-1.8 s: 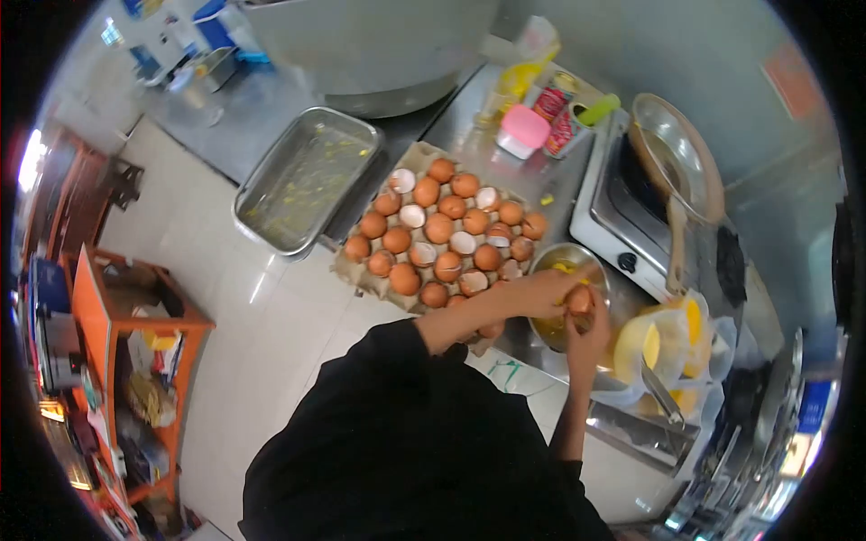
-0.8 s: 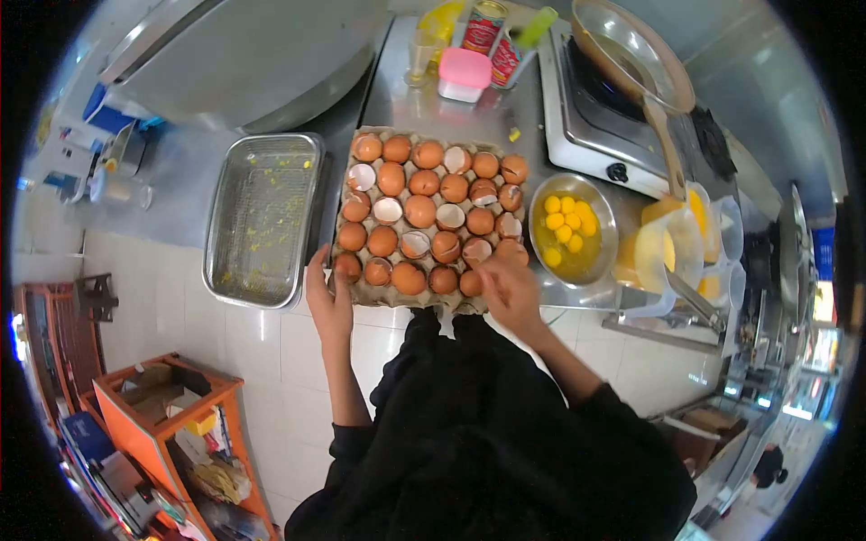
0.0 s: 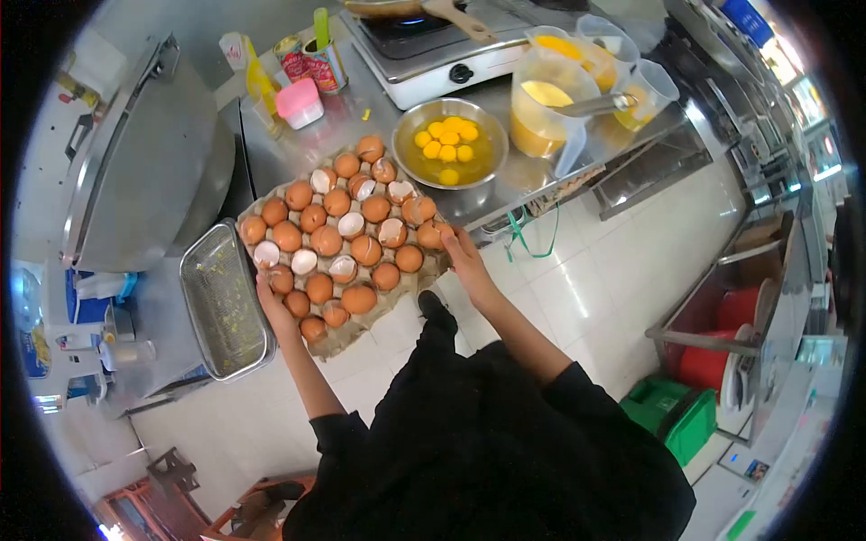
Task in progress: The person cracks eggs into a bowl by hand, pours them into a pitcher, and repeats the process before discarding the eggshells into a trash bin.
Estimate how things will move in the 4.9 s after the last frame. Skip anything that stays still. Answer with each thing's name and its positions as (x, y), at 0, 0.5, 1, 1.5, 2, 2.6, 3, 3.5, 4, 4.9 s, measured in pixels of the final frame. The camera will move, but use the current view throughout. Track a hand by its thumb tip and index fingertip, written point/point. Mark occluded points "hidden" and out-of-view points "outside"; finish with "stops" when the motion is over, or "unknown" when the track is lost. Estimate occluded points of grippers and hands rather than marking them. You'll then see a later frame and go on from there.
cardboard egg tray: (344, 243) (347, 238) (356, 222) (340, 413) (541, 317) (523, 223) (540, 217) (549, 215) (556, 208) (547, 217)
cracked brown eggshell: (433, 234) (430, 243) (421, 281) (302, 485) (495, 409) (525, 287) (541, 266) (550, 251) (567, 241) (553, 244)
left hand: (257, 278)/(267, 265) (267, 271)/(268, 257) (269, 257)/(275, 234) (247, 393)/(256, 376) (511, 242)/(520, 225) (523, 167)/(522, 161) (556, 168)/(551, 169) (533, 158)/(511, 160) (558, 159)/(551, 158) (564, 182)/(561, 166)
right hand: (447, 231)/(444, 228) (439, 241)/(443, 233) (410, 305)/(441, 261) (310, 470)/(349, 478) (475, 410)/(515, 413) (508, 287)/(525, 292) (533, 260)/(538, 270) (550, 238)/(548, 247) (563, 234)/(554, 240) (539, 235)/(536, 242)

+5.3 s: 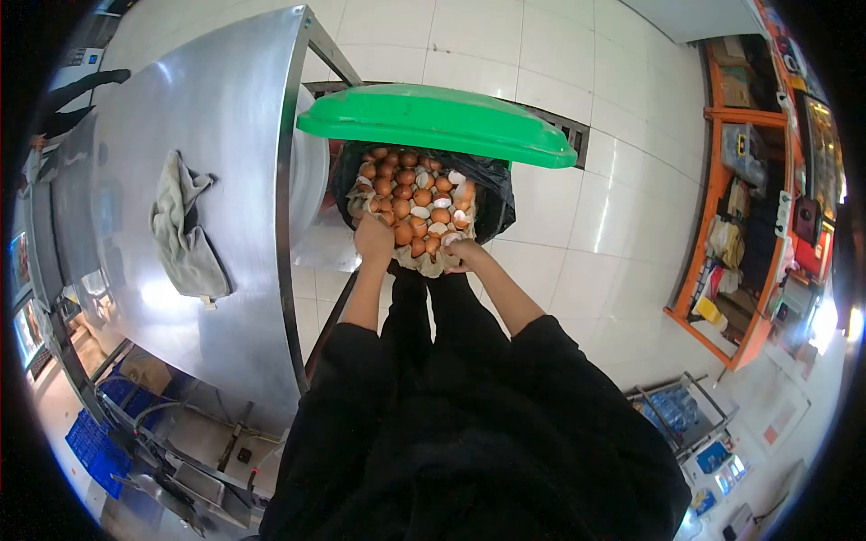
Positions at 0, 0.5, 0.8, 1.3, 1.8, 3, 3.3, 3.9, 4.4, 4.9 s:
cardboard egg tray: (417, 223) (411, 227) (409, 228) (411, 235) (411, 234) (414, 242) (423, 253) (424, 263) stops
broken eggshell half: hidden hidden hidden (467, 222) (469, 215) (471, 234) (480, 249) (481, 262) (485, 253) (477, 258)
broken eggshell half: hidden hidden hidden (375, 243) (369, 237) (374, 247) (381, 258) (384, 274) (375, 278) (380, 281)
broken eggshell half: hidden hidden hidden hidden hidden (381, 224) (388, 236) (392, 252) stops
left hand: (386, 219)/(369, 216) (358, 248)/(354, 242) (361, 247)/(356, 242) (364, 252)/(356, 247) (360, 246)/(350, 241) (374, 254)/(366, 245) (379, 270)/(369, 261) (382, 283)/(372, 271) (377, 292)/(370, 280) (384, 294)/(374, 284)
right hand: (439, 249)/(443, 245) (450, 248)/(454, 246) (451, 247)/(455, 246) (453, 252)/(459, 253) (455, 250)/(459, 250) (461, 252)/(465, 257) (467, 276)/(470, 277) (469, 287)/(472, 286) (475, 292)/(478, 288) (469, 292)/(470, 295)

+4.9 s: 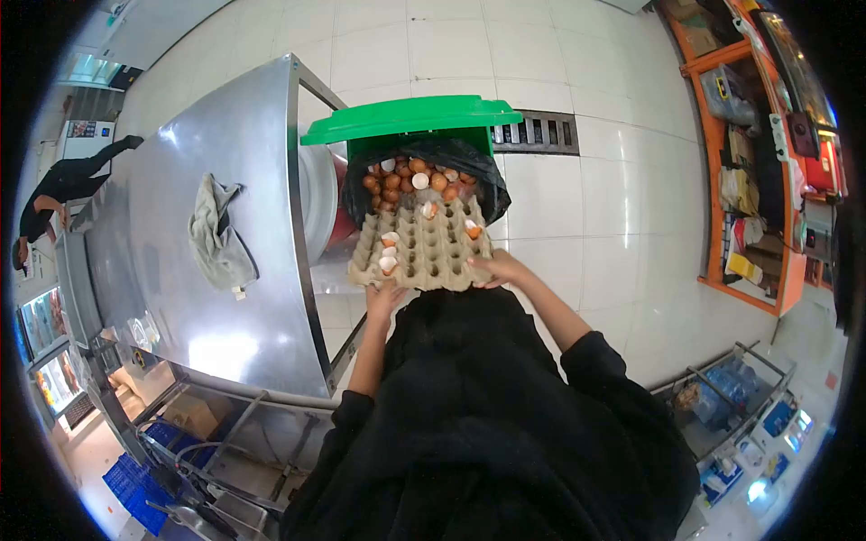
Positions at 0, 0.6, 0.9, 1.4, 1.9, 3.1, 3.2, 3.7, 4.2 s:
broken eggshell half: (472, 230) (471, 223) (466, 199) hidden hidden hidden hidden hidden hidden
broken eggshell half: (388, 265) (386, 264) (388, 267) (391, 264) (392, 257) (397, 225) (404, 196) hidden hidden
broken eggshell half: (390, 239) (386, 238) (389, 240) (389, 236) (391, 228) (394, 225) (394, 224) (397, 224) (403, 223)
left hand: (394, 278)/(386, 274) (391, 276)/(388, 269) (394, 281)/(392, 273) (399, 280)/(400, 273) (398, 275)/(398, 265) (406, 266)/(403, 258) (407, 265)/(404, 258) (414, 262)/(408, 252) (428, 260)/(424, 253)
right hand: (468, 257)/(474, 267) (479, 236)/(470, 208) (459, 199)/(456, 176) (434, 214)/(424, 182) (434, 220)/(420, 195) (399, 216)/(384, 178) (402, 218)/(386, 175) (406, 223)/(388, 181) (412, 234)/(375, 206)

